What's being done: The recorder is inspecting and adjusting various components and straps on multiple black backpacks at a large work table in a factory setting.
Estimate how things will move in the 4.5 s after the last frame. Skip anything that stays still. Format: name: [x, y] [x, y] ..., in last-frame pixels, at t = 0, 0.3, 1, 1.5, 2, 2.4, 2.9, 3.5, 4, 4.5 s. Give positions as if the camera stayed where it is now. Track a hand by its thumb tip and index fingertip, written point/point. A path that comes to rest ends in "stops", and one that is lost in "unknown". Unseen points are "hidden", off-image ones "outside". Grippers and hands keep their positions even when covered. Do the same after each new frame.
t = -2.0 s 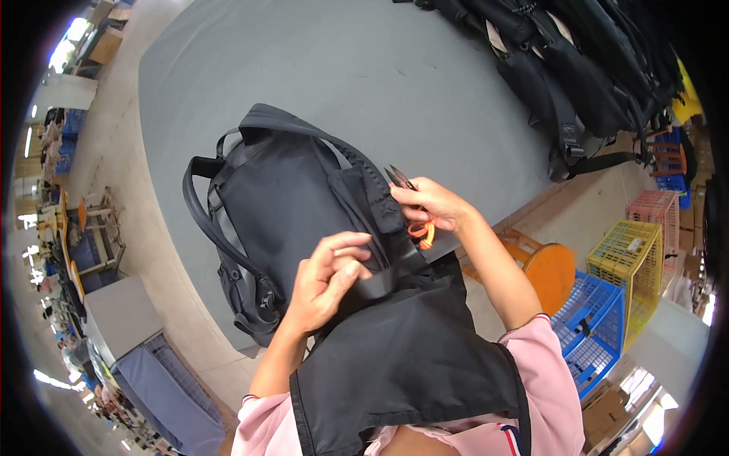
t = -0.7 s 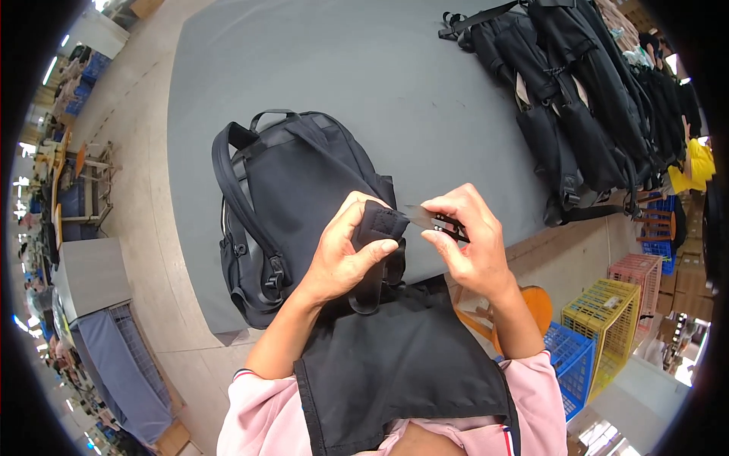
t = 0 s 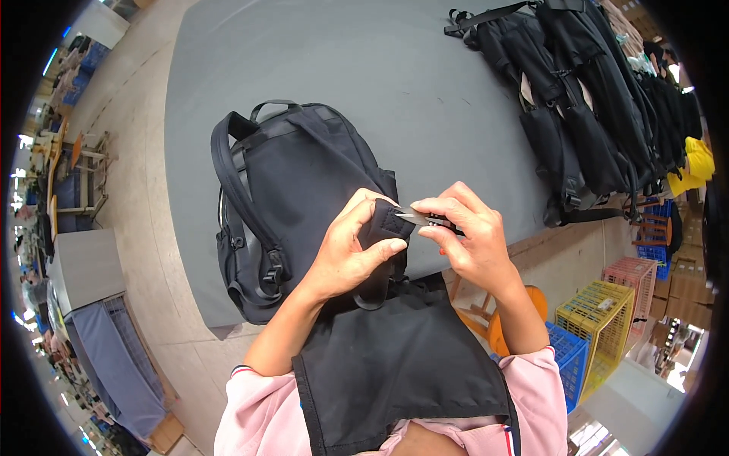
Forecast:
thread snips with orange loop: [433, 221] [468, 219] [407, 208] [418, 245] [416, 248] [416, 246] [464, 259] [418, 245] [411, 247] [424, 244]
left hand: [405, 246]/[399, 220] [299, 224]/[325, 232] [394, 277]/[373, 257] [380, 266]/[377, 239] [383, 268]/[375, 244] [394, 264]/[378, 240] [392, 256]/[385, 235] [388, 263]/[382, 242] [385, 266]/[381, 249] [343, 246]/[342, 243]
right hand: [428, 228]/[426, 207] [440, 214]/[442, 208] [378, 214]/[374, 203] [409, 252]/[420, 230] [410, 256]/[418, 236] [406, 254]/[415, 229] [440, 270]/[472, 240] [424, 255]/[425, 235] [418, 257]/[419, 237] [412, 250]/[413, 231]

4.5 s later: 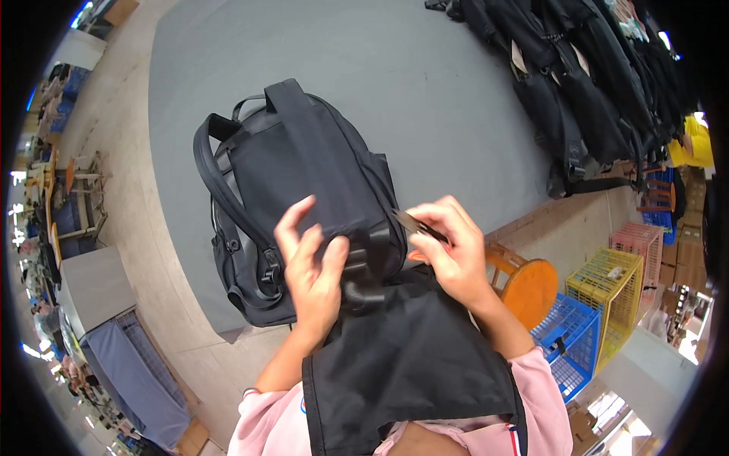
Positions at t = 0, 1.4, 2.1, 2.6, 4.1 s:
black backpack: [298, 196] [296, 195] [306, 209] stops
thread snips with orange loop: [424, 229] [450, 222] [455, 247] [442, 250] [431, 254]
left hand: [337, 239]/[337, 235] [332, 143]/[361, 150] [427, 265]/[418, 239] [407, 260]/[408, 234] [399, 253]/[416, 226]
right hand: [411, 236]/[411, 215] [420, 223]/[439, 221] [429, 254]/[439, 226] [439, 258]/[444, 235] [417, 257]/[413, 242]

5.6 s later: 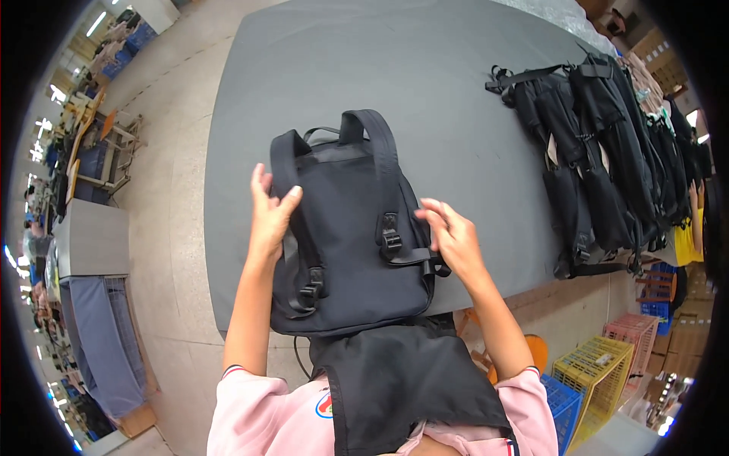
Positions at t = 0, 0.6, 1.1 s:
thread snips with orange loop: hidden [502, 203] [425, 250]
left hand: [297, 190]/[259, 169] [229, 179]/[244, 158] [267, 211]/[258, 199]
right hand: [426, 210]/[424, 203] [472, 217]/[458, 192] [398, 209]/[410, 204]

